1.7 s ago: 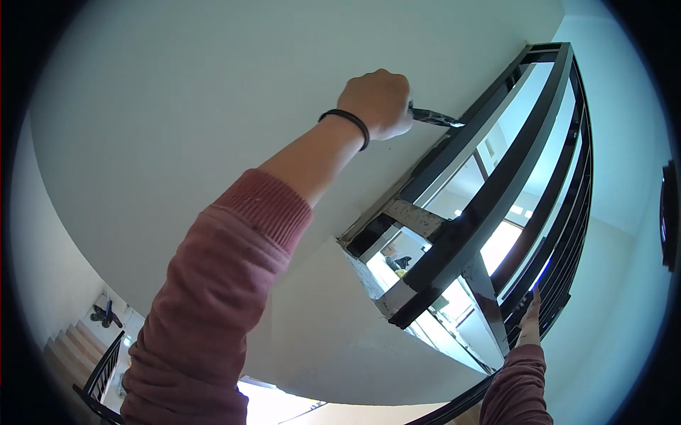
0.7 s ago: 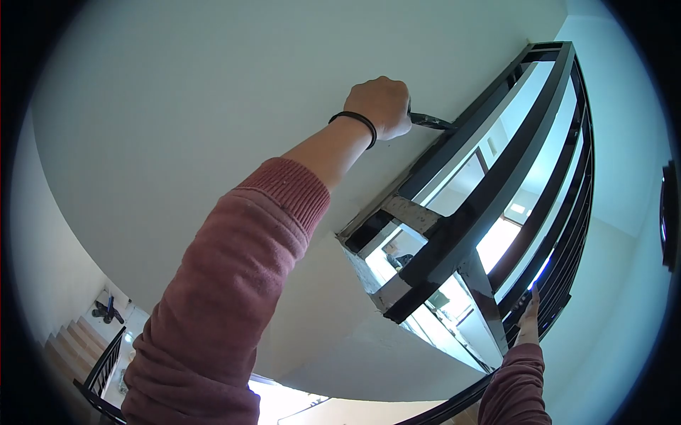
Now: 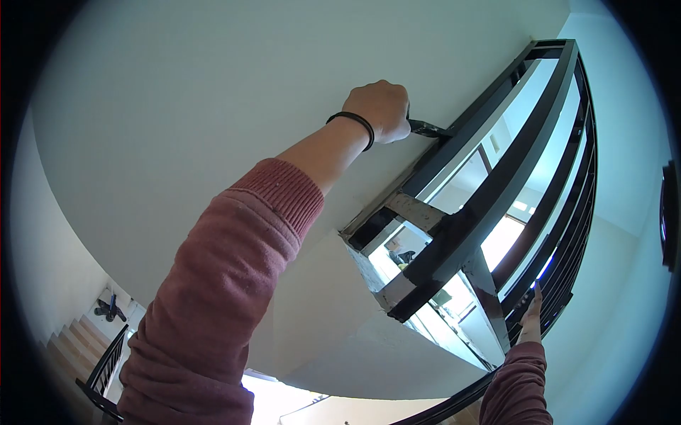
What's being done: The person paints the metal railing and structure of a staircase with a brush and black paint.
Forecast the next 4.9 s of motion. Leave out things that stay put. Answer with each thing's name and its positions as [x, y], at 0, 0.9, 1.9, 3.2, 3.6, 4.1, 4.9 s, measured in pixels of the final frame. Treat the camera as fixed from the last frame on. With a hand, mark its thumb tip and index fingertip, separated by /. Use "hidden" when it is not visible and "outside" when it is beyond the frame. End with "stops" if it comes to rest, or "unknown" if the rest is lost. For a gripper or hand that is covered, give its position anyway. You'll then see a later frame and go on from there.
paintbrush with orange-tipped handle: [411, 125] [378, 151] [344, 170] [342, 183] [340, 188] [332, 195] [363, 138]
left hand: [394, 124]/[393, 120] [365, 152]/[363, 147] [334, 172]/[337, 167] [330, 181]/[328, 177] [328, 191]/[328, 186] [320, 196]/[320, 192] [347, 141]/[353, 136]

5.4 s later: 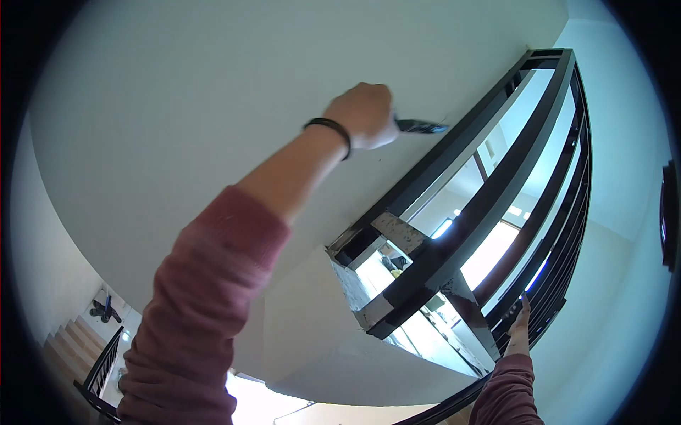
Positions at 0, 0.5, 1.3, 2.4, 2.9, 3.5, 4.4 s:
paintbrush with orange-tipped handle: [398, 124] [343, 186] [300, 224] [332, 190] [422, 135] outside hidden
left hand: [378, 126]/[381, 126] [334, 171]/[336, 168] [287, 227]/[294, 220] [324, 178]/[326, 178] [407, 136]/[409, 135] outside unknown

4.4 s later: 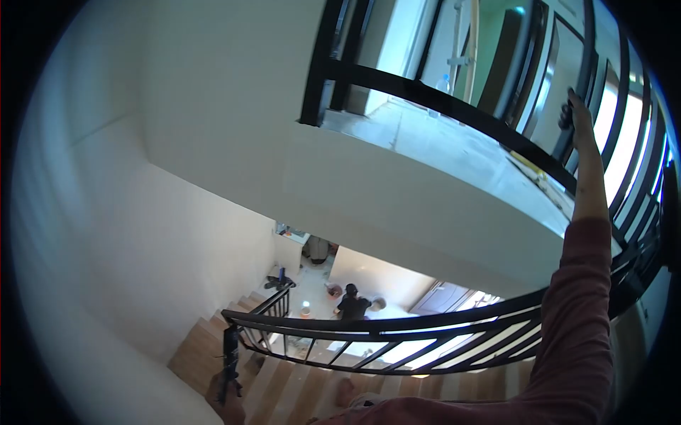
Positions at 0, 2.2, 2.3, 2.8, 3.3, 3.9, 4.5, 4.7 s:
paintbrush with orange-tipped handle: [229, 367] hidden [418, 390] [432, 362] [426, 337] [469, 336] [508, 365] [508, 364]

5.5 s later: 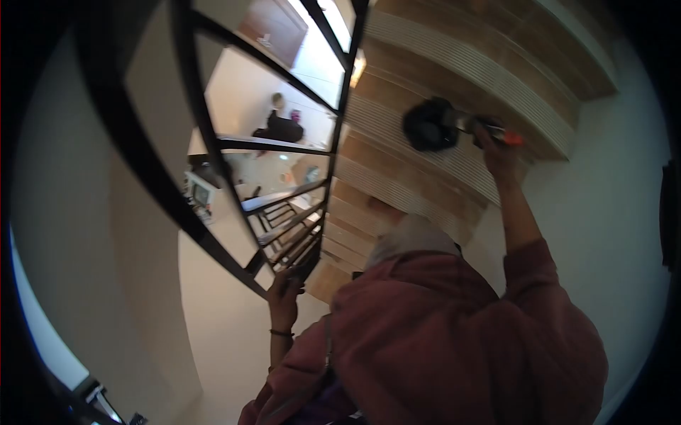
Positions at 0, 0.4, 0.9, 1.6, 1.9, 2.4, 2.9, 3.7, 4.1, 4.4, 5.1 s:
paintbrush with orange-tipped handle: [475, 125] [451, 125] [442, 125] [447, 124] [458, 129] [473, 140] [411, 158] [237, 404] [240, 397] [246, 410] [259, 418]
left hand: [296, 279]/[296, 268] [301, 287]/[302, 278] [304, 292]/[304, 283] [304, 292]/[304, 283] [305, 292]/[305, 283] [305, 300]/[303, 290] [306, 298]/[305, 285] [224, 402]/[218, 391] [234, 395]/[230, 394] [242, 417]/[239, 419] outside/[267, 424]
right hand: [477, 125]/[478, 118] [448, 128]/[455, 122] [440, 127]/[445, 122] [449, 123]/[455, 124] [462, 123]/[464, 127] [483, 135]/[477, 140] [408, 120]/[404, 132] [217, 409]/[231, 400] [216, 410]/[234, 404] [175, 387]/[194, 384] unknown

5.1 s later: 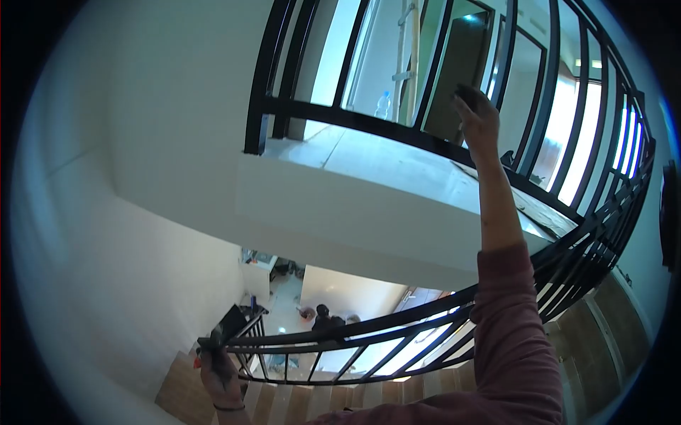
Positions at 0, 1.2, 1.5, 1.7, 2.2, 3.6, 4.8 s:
paintbrush with orange-tipped handle: [218, 338] [162, 344] [158, 326] [156, 315] [182, 196] [231, 131] [243, 114]
left hand: [199, 353]/[204, 345] [158, 355]/[160, 344] unknown
right hand: [454, 97]/[458, 87] [494, 99]/[491, 111] unknown

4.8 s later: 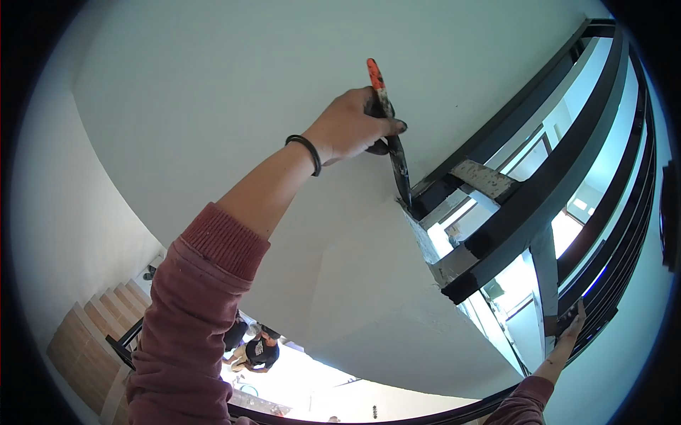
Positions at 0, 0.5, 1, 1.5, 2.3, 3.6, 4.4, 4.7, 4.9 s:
paintbrush with orange-tipped handle: [390, 131] [396, 128] [393, 137] [405, 130] [399, 123] [393, 132] [393, 128] [392, 136] [394, 118]
left hand: [400, 125]/[389, 121] [402, 123]/[393, 119] [400, 128]/[391, 125] [411, 122]/[402, 118] [407, 112]/[398, 109] [401, 125]/[391, 121] [400, 123]/[393, 117] [399, 125]/[393, 118] [401, 113]/[395, 106]

